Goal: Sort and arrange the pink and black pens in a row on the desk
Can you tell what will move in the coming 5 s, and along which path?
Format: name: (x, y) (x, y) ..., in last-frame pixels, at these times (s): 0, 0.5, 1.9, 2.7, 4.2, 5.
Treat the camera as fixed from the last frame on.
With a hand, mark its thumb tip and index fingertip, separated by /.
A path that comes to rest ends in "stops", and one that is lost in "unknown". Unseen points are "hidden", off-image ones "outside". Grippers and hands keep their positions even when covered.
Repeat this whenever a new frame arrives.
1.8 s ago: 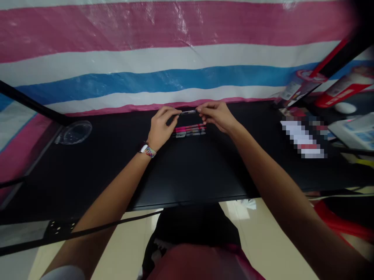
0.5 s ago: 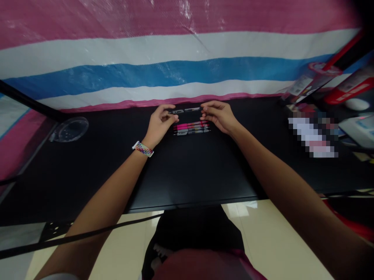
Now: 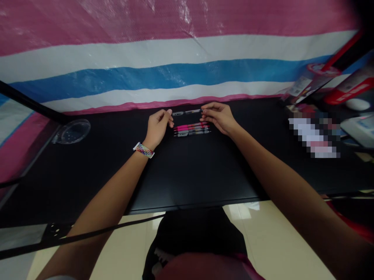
black pen: (187, 112) (196, 107) (187, 113) (190, 110) (192, 106) (189, 108)
left hand: (172, 108)/(171, 121) (169, 115)/(170, 112) (179, 116)/(175, 108) (177, 115)/(177, 112) stops
right hand: (200, 111)/(204, 109) (209, 104)/(212, 104) (202, 113)/(203, 110) (208, 104)/(202, 104) (211, 101)/(201, 102) (202, 109)/(200, 108)

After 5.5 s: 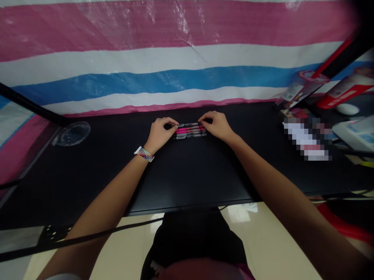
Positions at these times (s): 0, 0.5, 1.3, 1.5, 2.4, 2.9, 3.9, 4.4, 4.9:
black pen: (191, 136) (191, 136) (191, 136) (191, 136) (187, 132) (188, 120) (191, 116) (189, 113) (188, 113)
left hand: (176, 127)/(179, 126) (176, 127)/(180, 128) (175, 126)/(179, 127) (175, 126)/(178, 127) (185, 129)/(184, 131) (178, 123)/(180, 123) (177, 118)/(178, 120) (176, 117)/(176, 117) (171, 114)/(172, 125)
right hand: (204, 122)/(198, 123) (205, 124)/(200, 126) (192, 135)/(192, 138) (189, 142)/(190, 144) (190, 132)/(188, 131) (201, 118)/(200, 116) (201, 116)/(202, 114) stops

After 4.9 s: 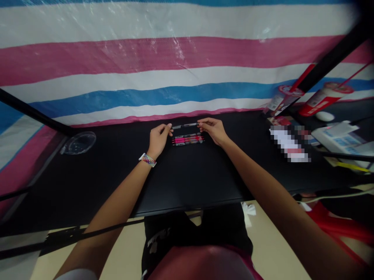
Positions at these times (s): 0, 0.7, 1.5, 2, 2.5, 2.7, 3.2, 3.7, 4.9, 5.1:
left hand: (170, 124)/(171, 134) (173, 128)/(172, 125) (172, 125)/(173, 131) (176, 130)/(174, 121) (174, 126)/(175, 129) (175, 130)/(176, 128) (174, 130)/(176, 127) stops
right hand: (198, 124)/(198, 122) (201, 124)/(201, 121) (199, 125)/(199, 122) (198, 125)/(198, 122) (198, 125)/(198, 122) (197, 125)/(198, 122) (199, 126)/(198, 123) (204, 119)/(194, 119) (200, 120)/(195, 118) (196, 121)/(194, 119)

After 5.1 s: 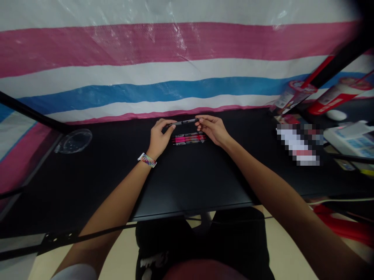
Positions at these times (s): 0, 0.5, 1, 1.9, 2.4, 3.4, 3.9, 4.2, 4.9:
black pen: (186, 121) (187, 122) (188, 124) (189, 132) stops
black pen: (189, 142) (189, 142) (189, 142) (189, 142) (189, 142) (185, 146) (187, 137) (192, 133) (190, 128)
left hand: (175, 125)/(177, 123) (177, 125)/(176, 127) (177, 128)/(178, 124) (177, 131)/(180, 132) (175, 130)/(178, 132) (175, 129)/(177, 132) (182, 130)/(183, 134) (185, 132)/(185, 133) (178, 125)/(177, 135)
right hand: (198, 120)/(196, 117) (198, 121)/(196, 119) (199, 124)/(197, 121) (202, 130)/(197, 131) (186, 149)/(188, 152) (188, 146)/(183, 146) (191, 140)/(185, 139) (198, 124)/(196, 128) (199, 127)/(197, 124)

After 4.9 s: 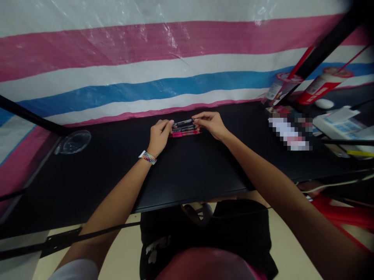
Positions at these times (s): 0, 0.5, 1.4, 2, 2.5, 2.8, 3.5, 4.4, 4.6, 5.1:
black pen: (185, 121) (185, 119) (190, 114) (184, 121) (183, 121) (184, 121) stops
left hand: (174, 120)/(173, 130) (174, 120)/(175, 125) (169, 119)/(169, 119) (173, 119)/(171, 128) (172, 121)/(173, 118) (173, 121)/(174, 122) stops
right hand: (194, 121)/(192, 119) (197, 118)/(197, 116) (203, 113)/(203, 110) (196, 120)/(196, 117) (196, 120)/(195, 117) (195, 120)/(195, 117) (203, 115)/(195, 113) (203, 114)/(199, 112) stops

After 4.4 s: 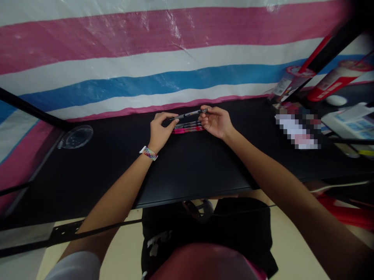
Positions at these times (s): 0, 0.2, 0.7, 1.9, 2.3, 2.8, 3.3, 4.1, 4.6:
black pen: (190, 114) (190, 114) (189, 114) (187, 121) stops
pink pen: (188, 131) (188, 131) (188, 131) (188, 131) (188, 131) (188, 131) (188, 131) (185, 121) (185, 120)
left hand: (178, 120)/(178, 117) (177, 120)/(178, 117) (177, 119)/(178, 117) (175, 123)/(177, 122) (174, 124)/(177, 123) (173, 123)/(177, 123) (173, 123)/(176, 122) (185, 123)/(184, 123) (178, 117)/(175, 132)
right hand: (207, 110)/(202, 108) (207, 109)/(204, 108) (207, 110)/(203, 108) (199, 120)/(194, 120) (200, 120)/(194, 120) (201, 120)/(194, 121) (189, 131)/(188, 134) (190, 122)/(189, 121) (193, 119)/(192, 115)

